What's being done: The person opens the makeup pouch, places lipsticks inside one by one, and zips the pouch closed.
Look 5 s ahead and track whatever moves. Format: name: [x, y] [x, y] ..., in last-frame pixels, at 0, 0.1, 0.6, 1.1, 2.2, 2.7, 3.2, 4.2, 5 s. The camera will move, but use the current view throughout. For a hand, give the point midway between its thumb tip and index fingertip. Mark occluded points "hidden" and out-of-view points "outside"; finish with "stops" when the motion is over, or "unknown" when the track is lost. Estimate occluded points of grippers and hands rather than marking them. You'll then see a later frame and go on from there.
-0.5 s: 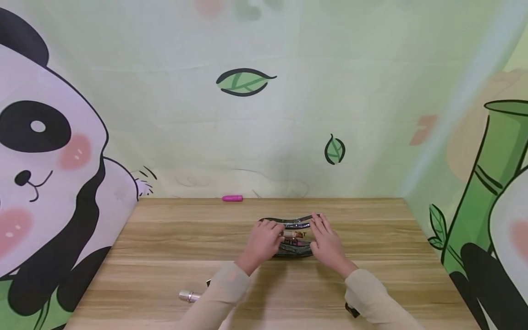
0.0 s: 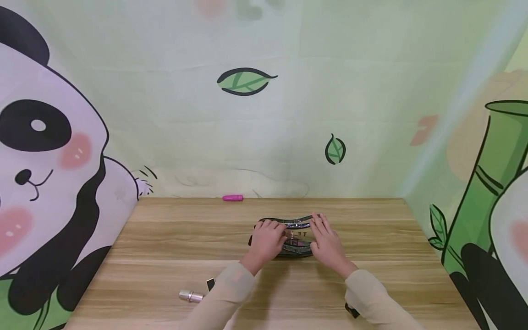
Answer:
left hand: [281, 227] [281, 228] [281, 228] [280, 228] [280, 229] [276, 230] [265, 232] [237, 244] [226, 259]

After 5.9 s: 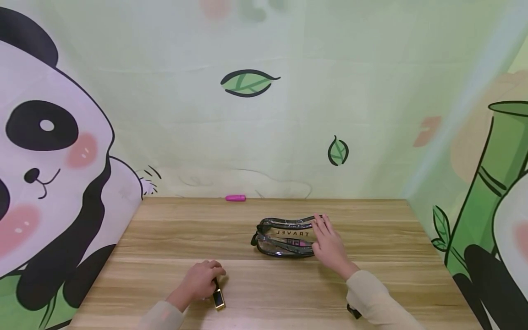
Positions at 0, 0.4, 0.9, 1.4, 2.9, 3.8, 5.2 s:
black lipstick with gold trim: [218, 294] [218, 294] [227, 291] [230, 284] [237, 249] [254, 235] [286, 231]
left hand: [220, 268] [218, 274] [222, 273] [225, 271] [230, 241] [245, 230] [274, 226]

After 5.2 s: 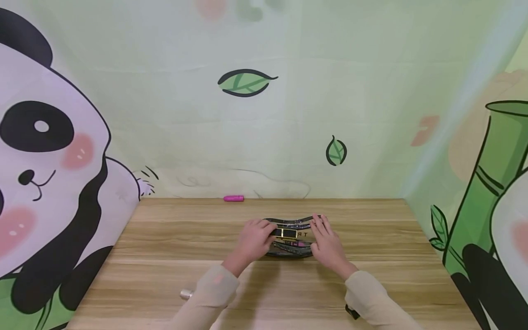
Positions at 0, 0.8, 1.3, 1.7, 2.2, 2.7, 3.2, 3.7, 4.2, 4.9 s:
left hand: [273, 226] [282, 227] [283, 227] [283, 227] [283, 227] [282, 227] [281, 227] [282, 227] [280, 228] [269, 232]

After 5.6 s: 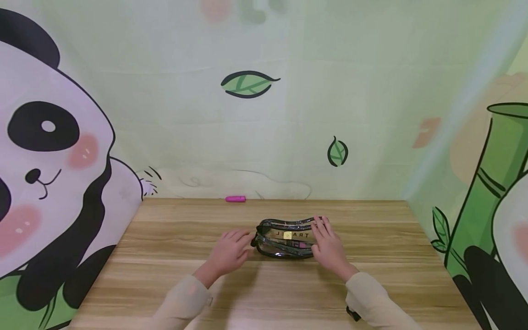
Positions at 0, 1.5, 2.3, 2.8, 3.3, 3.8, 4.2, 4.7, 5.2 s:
silver lipstick: [197, 296] [197, 296] [200, 298] [201, 296] [200, 297] [201, 294] [203, 292] [206, 285] [212, 276]
left hand: [250, 236] [213, 269] [205, 283] [201, 284] [195, 284] [196, 284] [198, 281] [202, 277] [210, 269]

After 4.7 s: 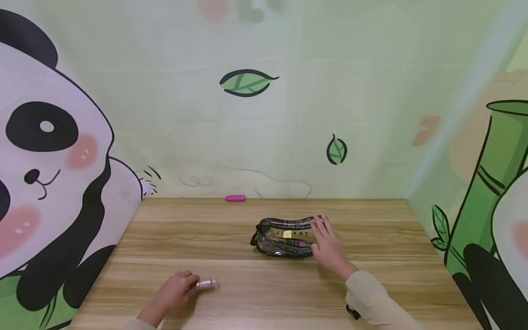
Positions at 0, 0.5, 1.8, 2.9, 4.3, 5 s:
silver lipstick: [205, 284] [211, 276] [237, 249] [269, 237] [295, 237] [299, 236]
left hand: [202, 276] [210, 268] [232, 243] [260, 231] [282, 231] [283, 231]

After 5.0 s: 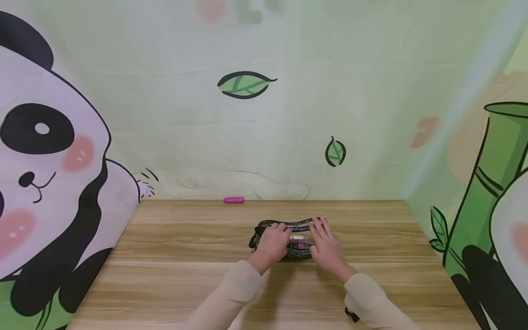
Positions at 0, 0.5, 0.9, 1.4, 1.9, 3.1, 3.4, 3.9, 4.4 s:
left hand: [282, 233] [284, 233] [284, 232] [283, 232] [282, 232] [278, 226] [270, 221] [253, 219] [243, 221]

